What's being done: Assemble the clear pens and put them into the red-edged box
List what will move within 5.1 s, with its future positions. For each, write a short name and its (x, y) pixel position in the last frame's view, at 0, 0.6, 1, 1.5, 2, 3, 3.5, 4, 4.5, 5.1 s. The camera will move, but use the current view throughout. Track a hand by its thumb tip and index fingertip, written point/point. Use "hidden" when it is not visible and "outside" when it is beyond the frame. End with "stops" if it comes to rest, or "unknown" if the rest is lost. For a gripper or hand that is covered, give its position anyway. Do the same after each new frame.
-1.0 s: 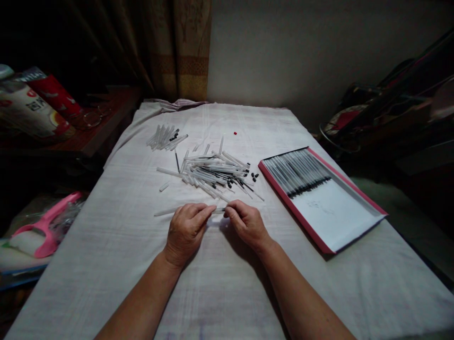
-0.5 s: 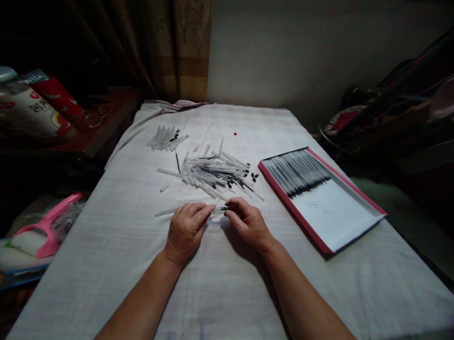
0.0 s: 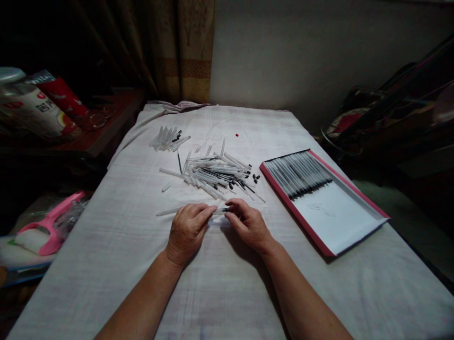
clear pen barrel: (217, 210) (219, 212) (213, 213) (198, 204) (178, 192) (174, 190) (209, 205) (217, 213) (216, 215) (228, 202)
clear pen cap: hidden hidden hidden hidden hidden (196, 176) (228, 198) (226, 209) (223, 214) (244, 196)
left hand: (208, 216)/(216, 207) (210, 218)/(220, 209) (208, 210)/(208, 206) (195, 201)/(197, 200) (179, 193)/(187, 196) (176, 192)/(183, 191) (204, 209)/(207, 205) (213, 217)/(217, 211) (214, 220)/(220, 215) (211, 214)/(214, 207)
right hand: (227, 213)/(224, 208) (228, 210)/(228, 222) (239, 201)/(233, 214) (223, 210)/(221, 225) (232, 203)/(228, 201) (196, 183)/(197, 182) (230, 199)/(226, 196) (228, 208)/(226, 206) (224, 216)/(222, 213) (242, 195)/(242, 193)

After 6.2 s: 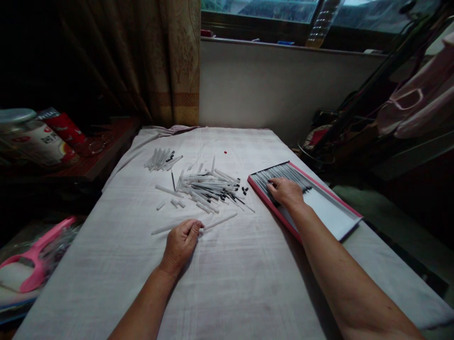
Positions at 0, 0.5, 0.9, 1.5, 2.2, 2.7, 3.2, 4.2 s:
clear pen barrel: hidden hidden (230, 186) (210, 222) (198, 217) (198, 215) (202, 219) (206, 214)
black ink refill: hidden hidden hidden (235, 203) (226, 198) (235, 196) (229, 210) hidden
left hand: (198, 222)/(203, 228) (197, 222)/(201, 228) (196, 222)/(201, 228) (204, 227)/(206, 214) (196, 223)/(198, 216) (194, 220)/(198, 214) (197, 225)/(201, 217) (202, 222)/(205, 215)
right hand: (268, 184)/(268, 181) (256, 181)/(254, 179) (232, 188)/(231, 184) (223, 217)/(217, 218) (228, 206)/(229, 208) (247, 199)/(246, 201) (254, 201)/(253, 204) (229, 201)/(226, 199)

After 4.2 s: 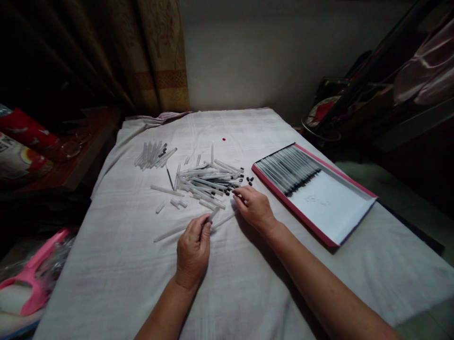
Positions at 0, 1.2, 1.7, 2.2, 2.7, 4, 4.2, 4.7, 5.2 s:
clear pen barrel: (211, 215) (221, 222) (223, 225) (222, 225) (222, 225) (217, 223) (206, 218) (185, 229) (197, 219)
black pen end plug: (233, 191) (230, 214) (234, 219) (234, 220) (233, 221) (232, 221) (232, 220) (206, 245) hidden
left hand: (208, 225)/(211, 216) (217, 231)/(220, 221) (220, 233)/(223, 223) (218, 233)/(223, 223) (218, 233)/(222, 223) (212, 229)/(214, 221) (210, 226)/(208, 223) (180, 221)/(189, 217) (198, 222)/(200, 219)
right hand: (235, 197)/(231, 194) (234, 217)/(230, 215) (234, 217)/(237, 230) (234, 219)/(232, 223) (235, 220)/(231, 219) (232, 215)/(233, 220) (234, 216)/(233, 218) (220, 214)/(217, 216) (221, 210)/(220, 210)

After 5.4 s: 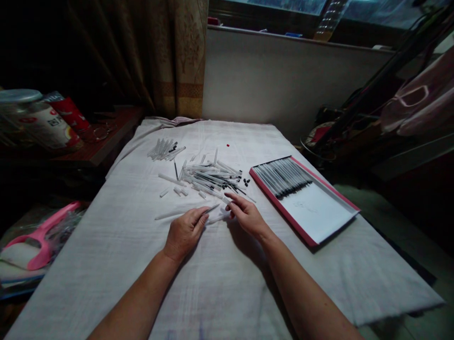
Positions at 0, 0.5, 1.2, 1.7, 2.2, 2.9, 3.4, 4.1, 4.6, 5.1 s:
clear pen barrel: (208, 211) (204, 210) (212, 213) (216, 216) (217, 217) (278, 176) (278, 173) hidden hidden hidden
clear pen cap: (228, 200) (230, 208) (229, 205) (229, 211) (225, 214) (276, 157) hidden hidden hidden hidden
clear pen barrel: hidden hidden hidden hidden hidden hidden hidden (231, 174) (217, 193) (206, 210)
left hand: (207, 216)/(210, 209) (209, 215)/(210, 206) (209, 217)/(213, 210) (214, 222)/(216, 215) (215, 224)/(217, 221) (212, 214)/(214, 211) (211, 214)/(215, 212) (210, 212)/(214, 211) (207, 206)/(207, 199) (202, 209)/(195, 196)
right hand: (227, 203)/(222, 198) (225, 210)/(226, 207) (229, 211)/(224, 203) (230, 212)/(229, 211) (224, 214)/(222, 217) (275, 163)/(271, 163) (274, 168)/(275, 165) (234, 174)/(232, 174) (224, 191)/(222, 190) (221, 211)/(213, 208)

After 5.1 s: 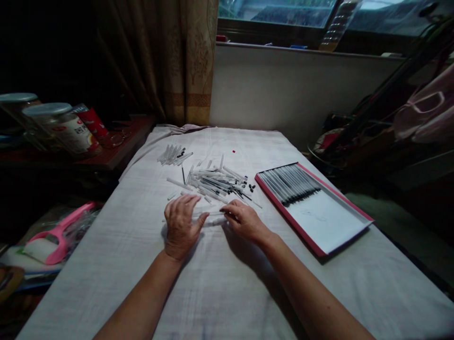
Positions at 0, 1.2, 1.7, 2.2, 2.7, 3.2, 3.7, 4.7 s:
black ink refill: hidden (230, 186) (234, 201) (233, 203) (217, 208) hidden hidden hidden
black pen end plug: hidden hidden hidden hidden hidden (232, 191) (237, 208) (229, 213)
left hand: (207, 213)/(201, 199) (203, 212)/(204, 207) (204, 212)/(205, 208) (205, 214)/(206, 208) (208, 215)/(210, 210) (206, 213)/(207, 208) (211, 217)/(213, 211) (216, 220)/(218, 215)
right hand: (226, 215)/(218, 212) (235, 190)/(234, 189) (255, 194)/(254, 194) (256, 195)/(254, 195) (223, 214)/(214, 203) (232, 193)/(232, 192) (238, 211)/(233, 205) (228, 216)/(229, 213)

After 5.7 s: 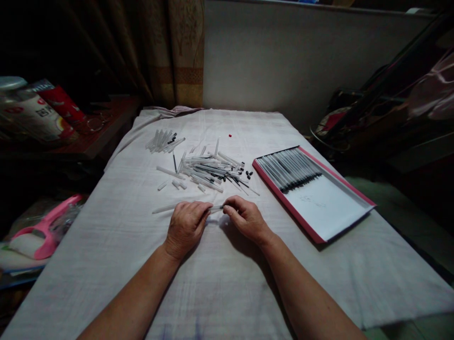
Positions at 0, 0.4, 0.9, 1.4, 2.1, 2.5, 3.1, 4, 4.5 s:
clear pen barrel: (214, 209) (214, 208) (214, 210) (215, 210) (178, 200) (187, 189) (213, 204) (216, 212) (215, 202)
black pen end plug: (223, 208) (222, 206) (222, 208) (223, 208) (187, 223) hidden hidden hidden hidden
clear pen cap: hidden hidden hidden hidden hidden (198, 184) (229, 195) (224, 208) (226, 193)
left hand: (208, 212)/(212, 206) (208, 212)/(212, 206) (209, 212)/(212, 206) (209, 213)/(213, 206) (179, 193)/(185, 196) (190, 196)/(195, 193) (209, 213)/(214, 203) (211, 219)/(217, 213) (212, 211)/(215, 210)
right hand: (226, 207)/(224, 211) (225, 208)/(223, 207) (224, 210)/(222, 209) (224, 209)/(221, 212) (207, 201)/(205, 204) (201, 189)/(197, 183) (229, 194)/(228, 195) (224, 208)/(226, 208) (218, 199)/(218, 200)

